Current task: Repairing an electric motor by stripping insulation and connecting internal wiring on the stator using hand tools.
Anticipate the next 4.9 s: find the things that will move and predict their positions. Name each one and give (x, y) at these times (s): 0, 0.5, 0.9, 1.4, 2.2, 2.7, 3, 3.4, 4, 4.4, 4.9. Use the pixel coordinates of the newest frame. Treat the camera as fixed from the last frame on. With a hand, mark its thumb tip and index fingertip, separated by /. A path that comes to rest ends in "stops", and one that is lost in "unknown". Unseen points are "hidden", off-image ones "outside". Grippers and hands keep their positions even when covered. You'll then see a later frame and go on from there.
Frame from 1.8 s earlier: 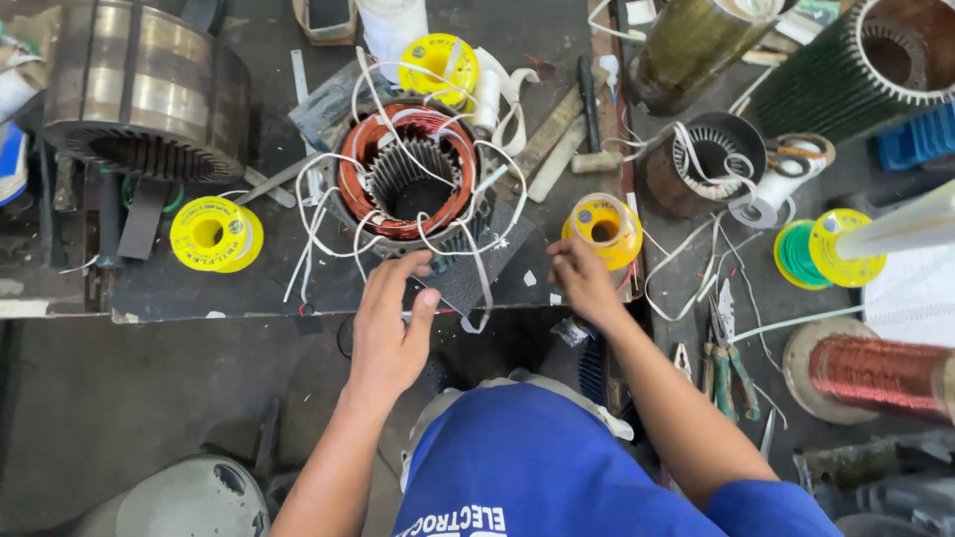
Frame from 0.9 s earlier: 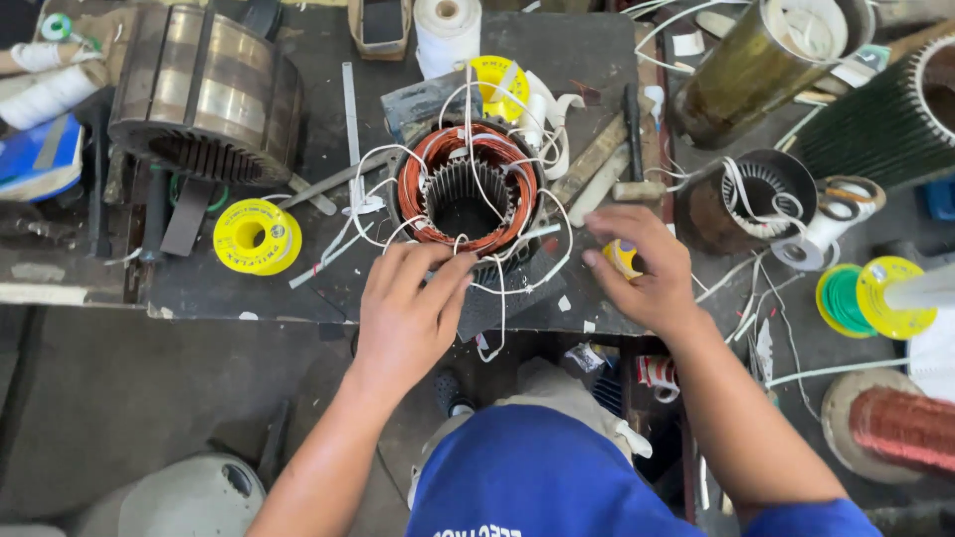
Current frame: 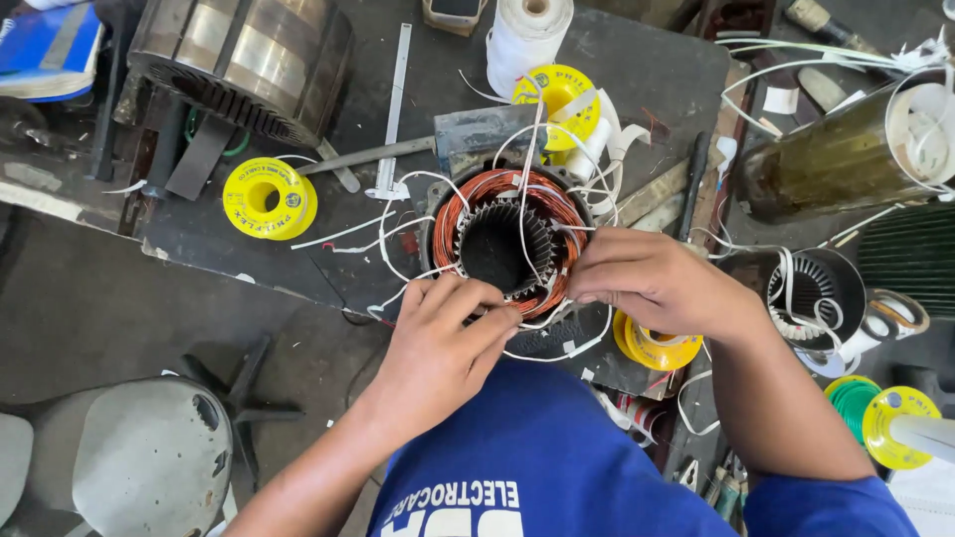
long white sleeved lead wire: (485, 313) (477, 314) (474, 300) (474, 308) (499, 303) (467, 312) (443, 321) (479, 291) (524, 296) (516, 302) (511, 300)
left hand: (507, 323)/(515, 323) (485, 318)/(494, 326) (479, 326)/(477, 314) (483, 338)/(482, 317) (531, 320)/(528, 309) (520, 326)/(510, 318) (455, 332)/(445, 317) (474, 302)/(490, 298) (524, 309)/(541, 296) (512, 306)/(527, 294) (478, 317)/(481, 313)
right hand: (576, 294)/(558, 303) (564, 308)/(540, 325) (530, 325)/(521, 322) (520, 307)/(527, 300) (529, 302)/(531, 290) (554, 331)/(565, 326) (547, 327)/(540, 318) (535, 324)/(537, 312) (545, 315)/(553, 323) (534, 318)/(534, 303) (562, 322)/(558, 322)

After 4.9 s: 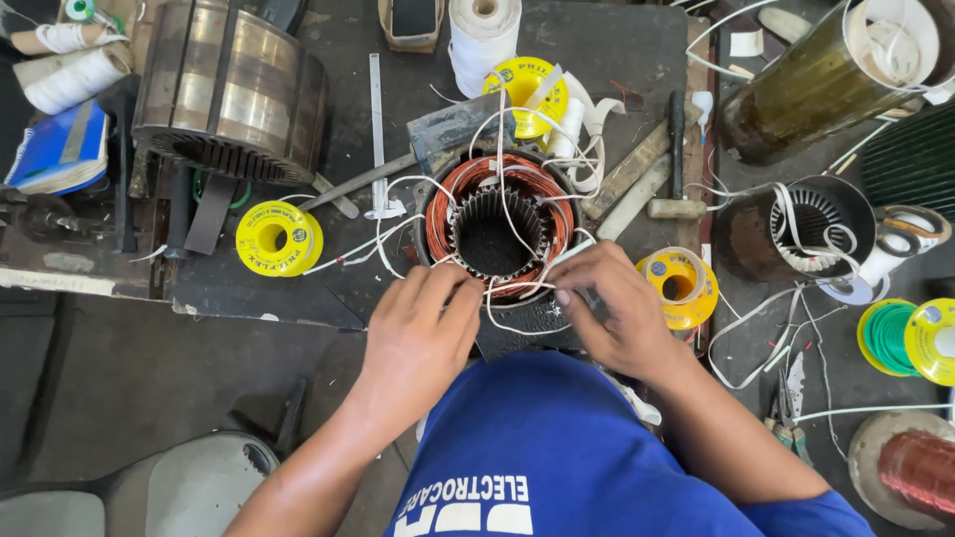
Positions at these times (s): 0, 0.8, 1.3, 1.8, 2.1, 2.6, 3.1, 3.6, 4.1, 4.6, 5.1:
motor stator with copper windings: (498, 224) (501, 220) (498, 222) (497, 219) (499, 229) (510, 253) (492, 256) (492, 246) (494, 233) (493, 242) (490, 233)
long white sleeved lead wire: (515, 285) (556, 288) (513, 286) (581, 296) (545, 288) (737, 325) (579, 410) (578, 400) (597, 377) (538, 375) (526, 376)
left hand: (475, 296)/(478, 292) (527, 279)/(555, 226) (524, 289)/(551, 241) (516, 282)/(539, 243) (520, 284)/(543, 246) (519, 279)/(538, 254) (526, 273)/(545, 251) (529, 279)/(553, 259) (541, 276)/(544, 261) (520, 286)/(520, 273) (529, 278)/(522, 282)
right hand: (556, 285)/(552, 287) (604, 297)/(599, 302) (569, 289)/(562, 289) (620, 324)/(624, 279) (577, 293)/(571, 293) (697, 316)/(697, 310) (492, 534)/(434, 527) (548, 270)/(547, 244) (553, 249)/(559, 240) (549, 288)/(544, 278) (547, 262)/(537, 260)

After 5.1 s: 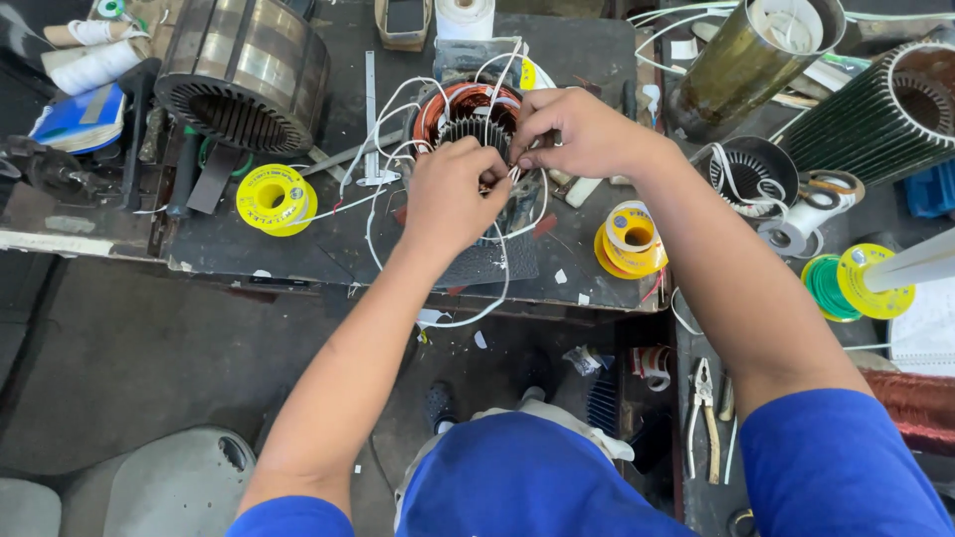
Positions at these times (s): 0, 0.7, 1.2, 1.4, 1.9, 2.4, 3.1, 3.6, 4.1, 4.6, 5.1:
long white sleeved lead wire: (506, 272) (505, 270) (473, 273) (480, 272) (389, 247) (385, 221) hidden hidden hidden hidden (450, 262)
left hand: (507, 179)/(501, 182) (496, 179)/(496, 180) (502, 178)/(496, 176) (492, 182)/(490, 177) (479, 183)/(480, 184) (482, 196)/(487, 191) (480, 200)/(490, 191) (485, 200)/(492, 191) (489, 195)/(496, 186) (480, 197)/(483, 187) (449, 178)/(453, 180)
right hand: (522, 167)/(513, 162) (542, 149)/(520, 140) (533, 173)/(520, 166) (524, 172)/(520, 169) (508, 166)/(504, 165) (510, 167)/(511, 172) (518, 171)/(509, 172) (518, 174)/(515, 178) (508, 186)/(515, 175) (505, 193)/(510, 177) (495, 179)/(492, 169)

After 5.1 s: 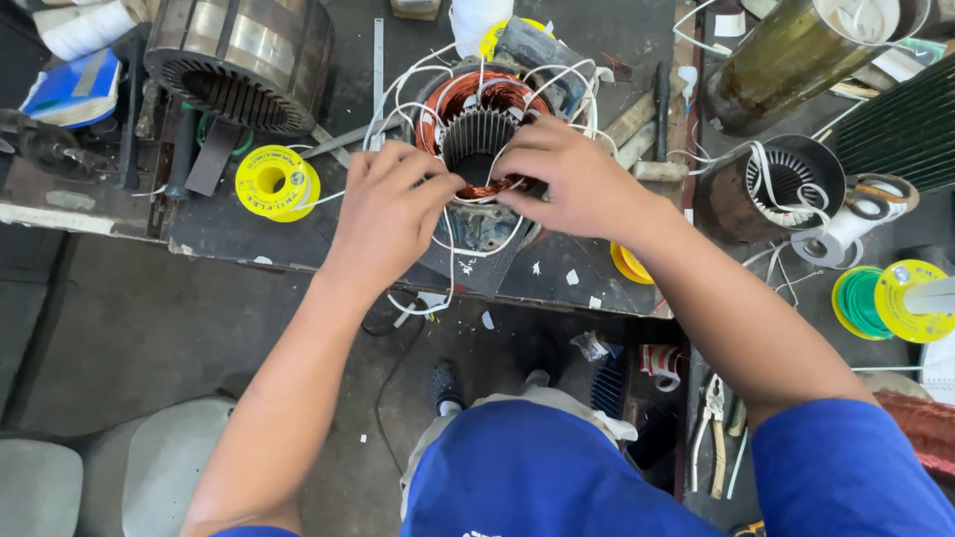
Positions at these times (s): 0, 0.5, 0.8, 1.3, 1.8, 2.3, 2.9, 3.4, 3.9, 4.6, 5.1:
long white sleeved lead wire: (451, 268) (460, 269) (460, 269) (460, 269) (460, 269) (460, 269) (514, 306) (503, 324) (473, 293) (515, 308) (506, 305)
left hand: (449, 188)/(454, 189) (443, 216)/(445, 194) (449, 216)/(448, 191) (460, 213)/(445, 179) (464, 218)/(452, 189) (469, 196)/(466, 184) (468, 292)/(472, 256) (376, 362)/(415, 365) (406, 402)/(418, 391) (428, 399)/(441, 385) (431, 390)/(443, 381)
right hand: (500, 190)/(498, 179) (477, 191)/(487, 186) (469, 201)/(488, 197) (473, 196)/(494, 190) (623, 128)/(609, 121) (550, 183)/(533, 174) (506, 313)/(501, 301) (524, 288)/(522, 279) (560, 329)/(560, 318) (590, 290)/(601, 286) (586, 311)/(586, 303)

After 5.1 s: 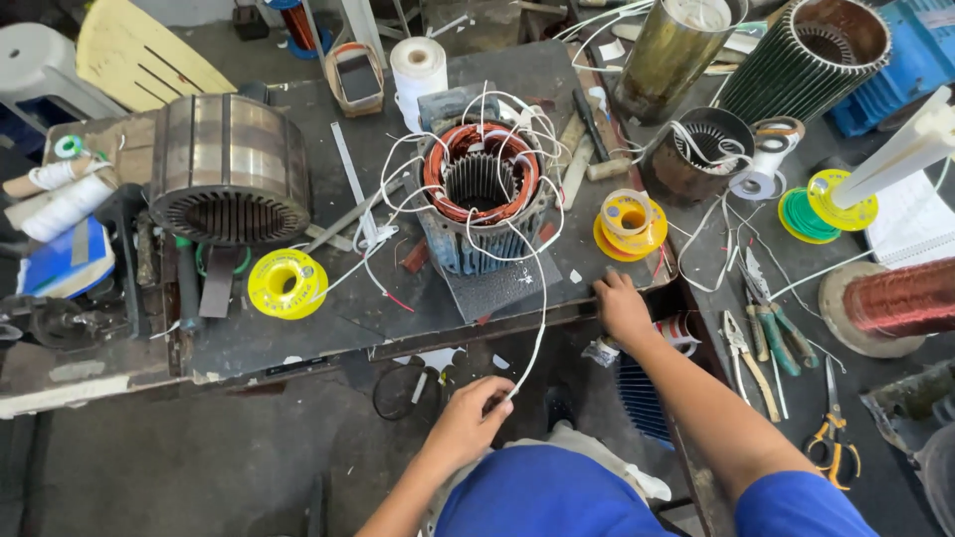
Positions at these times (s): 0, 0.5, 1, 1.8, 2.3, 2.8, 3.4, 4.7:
long white sleeved lead wire: (543, 306) (527, 306) (536, 289) (536, 289) (536, 289) (536, 289) (534, 325) (536, 358)
short thin copper wire: hidden hidden hidden hidden hidden (611, 307) (553, 398) (476, 455)
left hand: (508, 403)/(514, 393) (499, 400)/(501, 384) (470, 278)/(466, 251) (486, 250)/(496, 198) (496, 259)/(472, 208) (522, 341)/(507, 308) (486, 446)/(491, 424) (490, 488)/(489, 475)
right hand: (600, 300)/(598, 294) (597, 296)/(599, 298) (612, 300)/(617, 296) (591, 351)/(593, 335) (604, 355)/(607, 333) (626, 335)/(618, 322) (572, 398)/(567, 379) (497, 453)/(485, 462)

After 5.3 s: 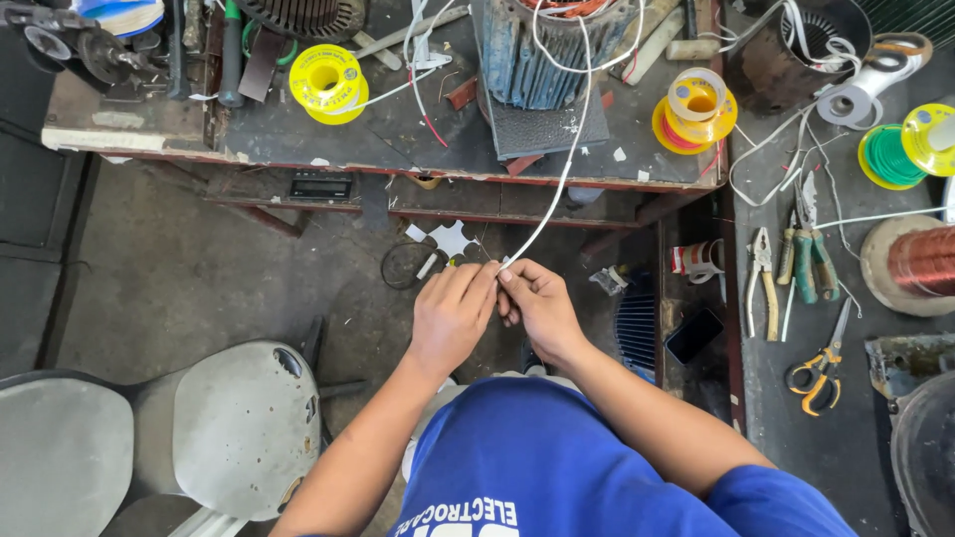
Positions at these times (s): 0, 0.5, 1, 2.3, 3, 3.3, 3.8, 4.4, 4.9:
long white sleeved lead wire: (569, 167) (554, 170) (549, 168) (550, 155) (559, 137) (560, 150) (550, 143) stops
short thin copper wire: (485, 255) (488, 277) (489, 278) (479, 265) (468, 255) (482, 270) (478, 262) (471, 255) (468, 257)
left hand: (493, 279)/(495, 265) (480, 274)/(484, 270) (476, 278)/(480, 274) (468, 271)/(468, 267) (468, 266)/(472, 266) (474, 266)/(479, 268) (471, 268)/(476, 274) (470, 262)/(475, 264) (466, 264)/(470, 268)
right hand: (503, 270)/(493, 282) (502, 286)/(492, 282) (496, 284)/(491, 284) (508, 249)/(500, 243) (467, 234)/(476, 240) (494, 279)/(489, 284) (473, 257)/(471, 250) (472, 244)/(457, 242) (478, 269)/(498, 275)

